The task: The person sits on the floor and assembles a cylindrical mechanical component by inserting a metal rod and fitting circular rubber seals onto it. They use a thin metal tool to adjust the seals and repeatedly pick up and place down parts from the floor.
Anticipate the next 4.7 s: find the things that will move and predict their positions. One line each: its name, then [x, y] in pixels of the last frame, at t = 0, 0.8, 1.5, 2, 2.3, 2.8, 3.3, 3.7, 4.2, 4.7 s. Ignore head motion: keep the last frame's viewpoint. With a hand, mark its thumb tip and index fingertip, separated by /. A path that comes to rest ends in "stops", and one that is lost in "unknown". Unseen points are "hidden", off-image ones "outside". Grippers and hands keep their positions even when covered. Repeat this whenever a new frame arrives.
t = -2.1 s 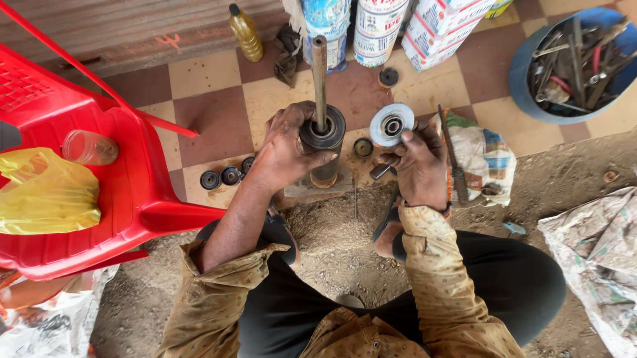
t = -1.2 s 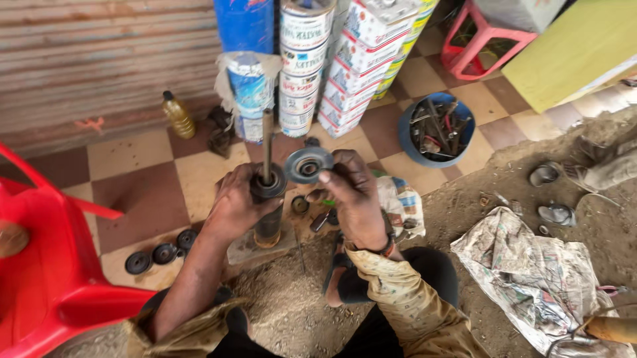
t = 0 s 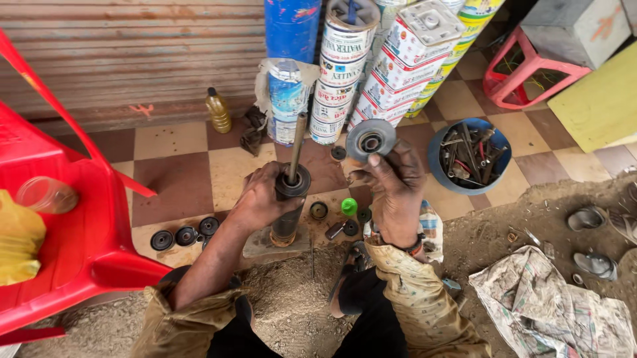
black shock absorber cylinder with rod: [290, 199] [290, 195] [290, 195] [289, 193] [291, 192] [280, 199] [289, 201] [293, 199] [310, 175] [305, 186]
round metal seal cap: [371, 141] [311, 108] [306, 133] [294, 171] [297, 170] [289, 177] [292, 180] [293, 183] [298, 174] [291, 182]
left hand: [299, 203]/[287, 177] [303, 201]/[291, 169] [301, 203]/[292, 171] [299, 202]/[286, 164] [300, 204]/[283, 161] [285, 183]/[281, 168] [296, 185]/[289, 175] [290, 188]/[287, 177] [296, 181]/[297, 168] [285, 190]/[285, 180]
right hand: [375, 157]/[384, 141] [328, 116]/[329, 105] [329, 140]/[325, 127] [313, 156]/[313, 132] [302, 146]/[310, 125] [298, 145]/[303, 127] [303, 155]/[304, 133] [337, 161]/[337, 164] [309, 257]/[316, 260] [310, 261]/[312, 263]

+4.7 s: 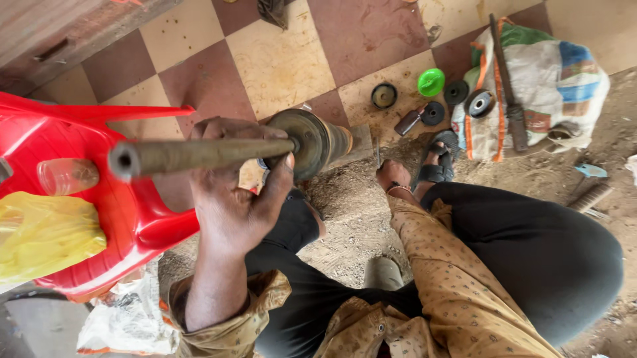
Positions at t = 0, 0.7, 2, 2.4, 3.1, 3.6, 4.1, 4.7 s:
black shock absorber cylinder with rod: [322, 143] [318, 137] [300, 162] [303, 165] stops
round metal seal cap: [295, 144] [290, 139] stops
thin flat metal blade tool: [378, 151] [377, 148] [340, 142] [331, 152] [326, 156] [320, 153] [320, 154] [326, 147]
left hand: [288, 160]/[280, 146] [286, 152]/[274, 137] [285, 135]/[265, 126] [285, 141]/[268, 137] [285, 143]/[263, 145] stops
right hand: [380, 164]/[382, 165] [376, 163]/[383, 149] [340, 174]/[340, 176] [334, 181]/[337, 182] [332, 185]/[331, 186] [324, 186]/[318, 183] [325, 186]/[320, 183] [328, 179]/[323, 175]

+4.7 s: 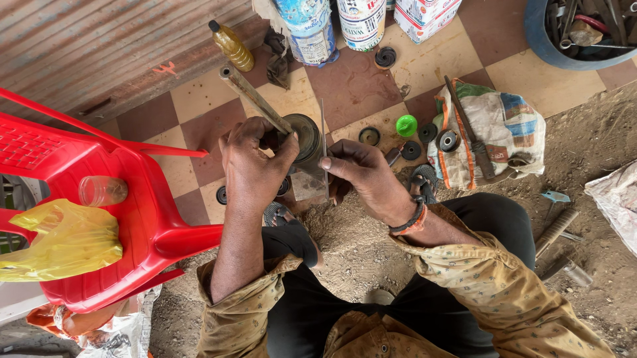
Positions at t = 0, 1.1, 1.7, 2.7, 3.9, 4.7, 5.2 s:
left hand: [294, 140]/[278, 142] [293, 140]/[282, 130] [296, 142]/[284, 136] [293, 140]/[284, 130] [293, 143]/[283, 131] [292, 143]/[281, 132] [307, 157]/[284, 123]

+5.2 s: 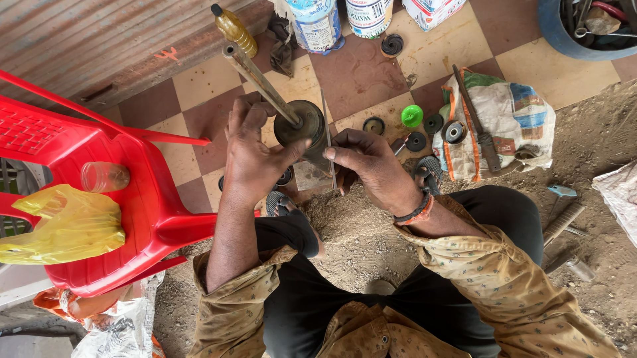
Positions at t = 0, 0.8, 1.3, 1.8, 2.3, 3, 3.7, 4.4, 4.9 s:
black shock absorber cylinder with rod: [313, 147] [313, 147] [312, 147] [313, 146] [316, 145] [315, 145] [317, 145] [323, 140] [322, 132]
round metal seal cap: [299, 123] [298, 123] [298, 123] [299, 123] [299, 123] [300, 122] [299, 123] [299, 127] [290, 138]
thin flat metal blade tool: [329, 143] [329, 144] [328, 144] [320, 160] [340, 127] [328, 146] [351, 120] [362, 121] [374, 101]
left hand: [307, 145]/[284, 110] [305, 157]/[278, 98] [305, 156]/[280, 102] [308, 156]/[283, 105] [315, 154]/[279, 102] [297, 129]/[287, 115] [298, 128]/[289, 116] [292, 137]/[282, 118] [286, 145]/[273, 129]
right hand: [334, 152]/[330, 157] [334, 155]/[332, 161] [333, 155]/[328, 159] [324, 167]/[322, 171] [343, 142]/[341, 147] [332, 156]/[330, 161] [353, 131]/[350, 133] [360, 125]/[353, 129] [375, 110]/[370, 111]

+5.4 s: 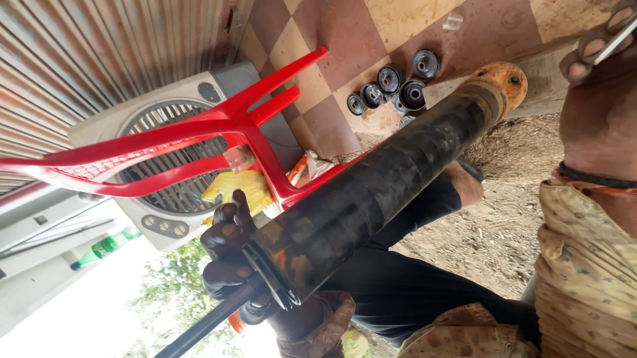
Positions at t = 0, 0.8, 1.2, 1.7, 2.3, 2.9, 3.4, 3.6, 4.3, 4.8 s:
round metal seal cap: [270, 275] [266, 261] [262, 262] [262, 267] [262, 263] [262, 266] stops
thin flat metal blade tool: [616, 40] outside outside outside outside outside outside stops
left hand: [300, 323]/[285, 300] [263, 284]/[243, 261] [260, 284]/[242, 263] [259, 285]/[242, 266] [260, 282]/[241, 263] [259, 286]/[242, 266] stops
right hand: [633, 16]/[605, 35] outside outside outside outside outside outside outside outside outside

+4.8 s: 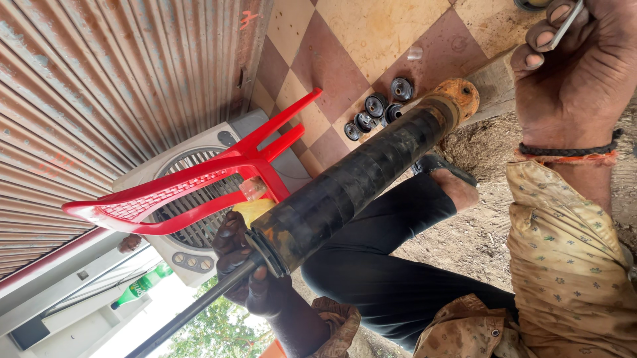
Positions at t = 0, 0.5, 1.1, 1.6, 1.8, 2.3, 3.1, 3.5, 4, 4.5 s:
black shock absorber cylinder with rod: [328, 202] [330, 203] [328, 202] [311, 227] [308, 238] [286, 257] [285, 269] [289, 266] [289, 275] [285, 280]
round metal seal cap: [262, 254] [263, 255] [269, 249] [281, 230] [281, 227] [260, 240] [261, 251] [263, 246] [266, 256] [263, 263]
thin flat metal blade tool: [566, 24] [566, 28] [559, 24] [336, 202] [343, 251] [324, 222] [325, 250] [318, 248] [319, 242] hidden
left hand: [262, 269]/[250, 252] [260, 268]/[249, 255] [269, 266]/[257, 246] [282, 239]/[268, 229] [283, 234]/[267, 228] [265, 245]/[240, 228] [253, 254]/[249, 236] [259, 251]/[254, 234] [262, 259]/[251, 242] [266, 264]/[253, 258]
right hand: [602, 15]/[579, 41] [603, 19]/[575, 42] outside/[570, 26] [349, 220]/[348, 219] [354, 268]/[359, 264] [336, 238]/[347, 232] [332, 265]/[342, 258] [326, 267]/[334, 252] [326, 263]/[336, 248] [507, 119]/[509, 125]

